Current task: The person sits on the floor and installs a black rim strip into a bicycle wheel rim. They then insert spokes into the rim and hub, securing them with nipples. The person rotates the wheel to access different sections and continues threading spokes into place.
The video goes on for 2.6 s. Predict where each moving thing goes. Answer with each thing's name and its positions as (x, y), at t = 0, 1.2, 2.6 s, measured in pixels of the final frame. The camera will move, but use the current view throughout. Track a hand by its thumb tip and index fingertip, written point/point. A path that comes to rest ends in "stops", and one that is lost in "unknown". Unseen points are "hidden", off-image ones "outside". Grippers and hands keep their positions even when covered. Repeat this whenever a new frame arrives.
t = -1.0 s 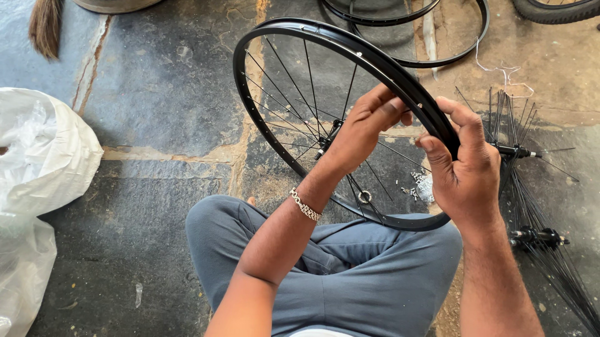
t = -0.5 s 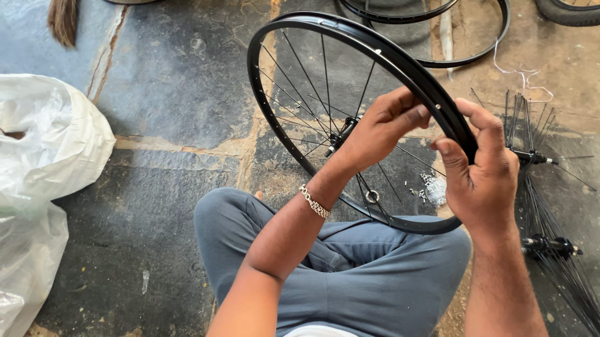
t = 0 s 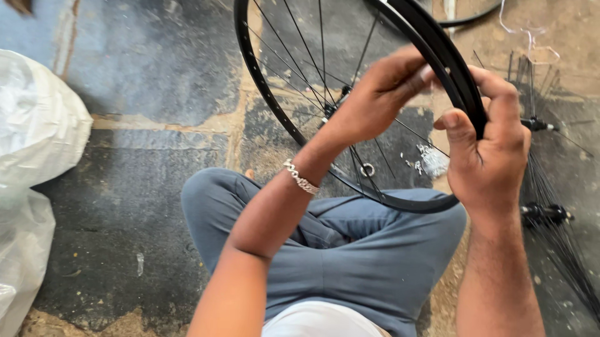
black bicycle wheel with hub and spokes: (354, 95) (352, 86) (342, 86)
left hand: (434, 73)/(442, 74) (320, 124)/(314, 127) (314, 113)/(314, 114)
right hand: (448, 112)/(468, 85) (372, 196)/(380, 196) (358, 192)/(355, 185)

